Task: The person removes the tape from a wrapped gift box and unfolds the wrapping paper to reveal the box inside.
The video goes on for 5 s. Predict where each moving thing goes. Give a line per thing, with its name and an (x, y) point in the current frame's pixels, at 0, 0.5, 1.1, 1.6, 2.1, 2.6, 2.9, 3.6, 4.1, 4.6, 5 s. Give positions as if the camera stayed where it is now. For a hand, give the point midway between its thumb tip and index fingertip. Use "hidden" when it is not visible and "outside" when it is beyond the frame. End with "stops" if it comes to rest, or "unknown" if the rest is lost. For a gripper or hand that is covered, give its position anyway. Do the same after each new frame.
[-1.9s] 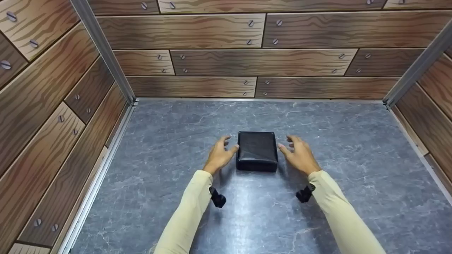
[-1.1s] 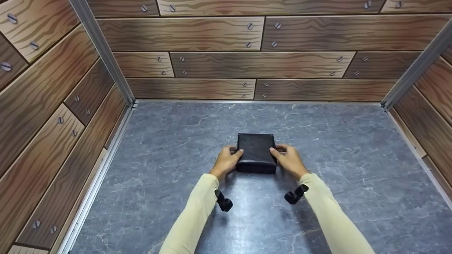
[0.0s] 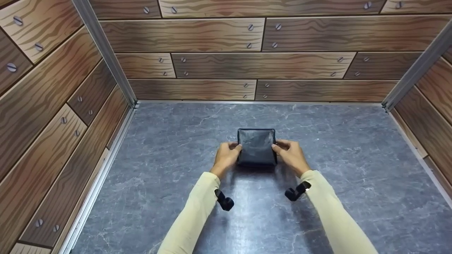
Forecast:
gift box: (256, 147) (256, 145) (256, 143) (256, 141) (256, 146) (255, 150) (255, 153) stops
black wrapping paper: (256, 147) (256, 145) (256, 143) (256, 141) (256, 146) (255, 150) (255, 153) (254, 156) stops
left hand: (247, 147) (246, 144) (243, 140) (242, 141) (241, 141) (243, 145) (244, 149) (244, 156) (247, 151) (260, 156) (260, 157)
right hand: (278, 146) (280, 145) (282, 144) (283, 142) (281, 142) (280, 150) (278, 156) (277, 161) (281, 157) (274, 153) (274, 154)

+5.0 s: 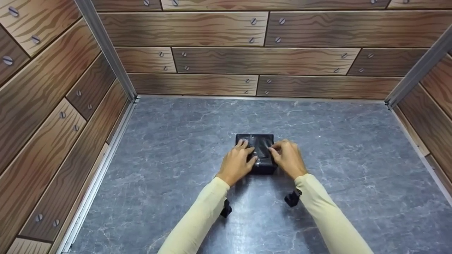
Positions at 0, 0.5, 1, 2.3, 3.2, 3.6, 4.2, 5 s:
right hand: (276, 151) (277, 150) (278, 151) (286, 150) (284, 145) (277, 154) (277, 156) (272, 160)

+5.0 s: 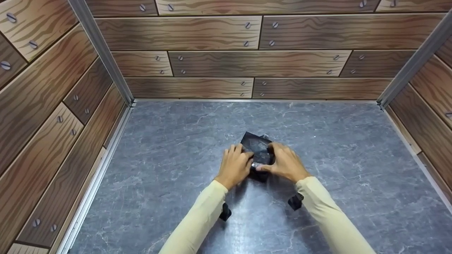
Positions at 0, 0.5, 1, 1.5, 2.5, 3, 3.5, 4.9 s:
right hand: (268, 160) (269, 157) (272, 151) (267, 152) (273, 150) (279, 150) (283, 151) (287, 146)

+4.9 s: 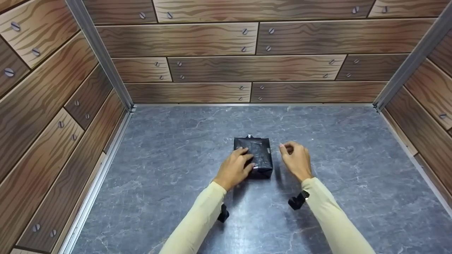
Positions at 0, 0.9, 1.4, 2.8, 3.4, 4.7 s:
right hand: (285, 149) (271, 161) (267, 162) (270, 153) (270, 149) (279, 152)

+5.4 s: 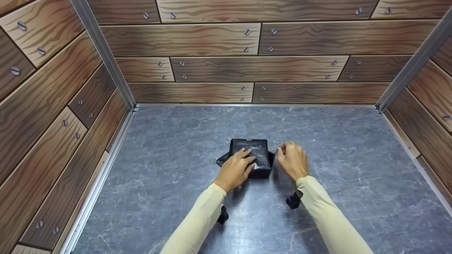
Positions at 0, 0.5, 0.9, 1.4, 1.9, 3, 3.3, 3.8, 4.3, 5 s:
black wrapping paper: (251, 157) (252, 157) (251, 158) (250, 158) (250, 158) (250, 159) (250, 159) (250, 159) (251, 167) (254, 187)
left hand: (260, 163) (261, 162) (254, 158) (235, 164) (235, 165) (231, 168) (230, 175) (230, 177) (229, 180) (232, 184)
right hand: (284, 152) (284, 150) (279, 151) (277, 161) (280, 161) (279, 161) (281, 165) (280, 170) (282, 174) (280, 179)

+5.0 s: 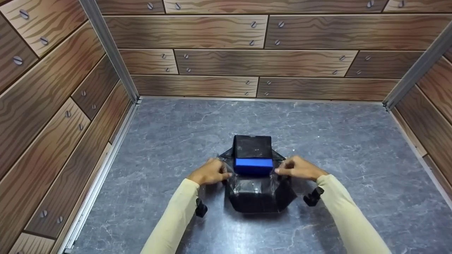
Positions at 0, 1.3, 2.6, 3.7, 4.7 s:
left hand: (235, 179) (239, 183) (242, 163) (241, 150) (236, 143)
right hand: (283, 175) (284, 179) (278, 162) (277, 149) (278, 147)

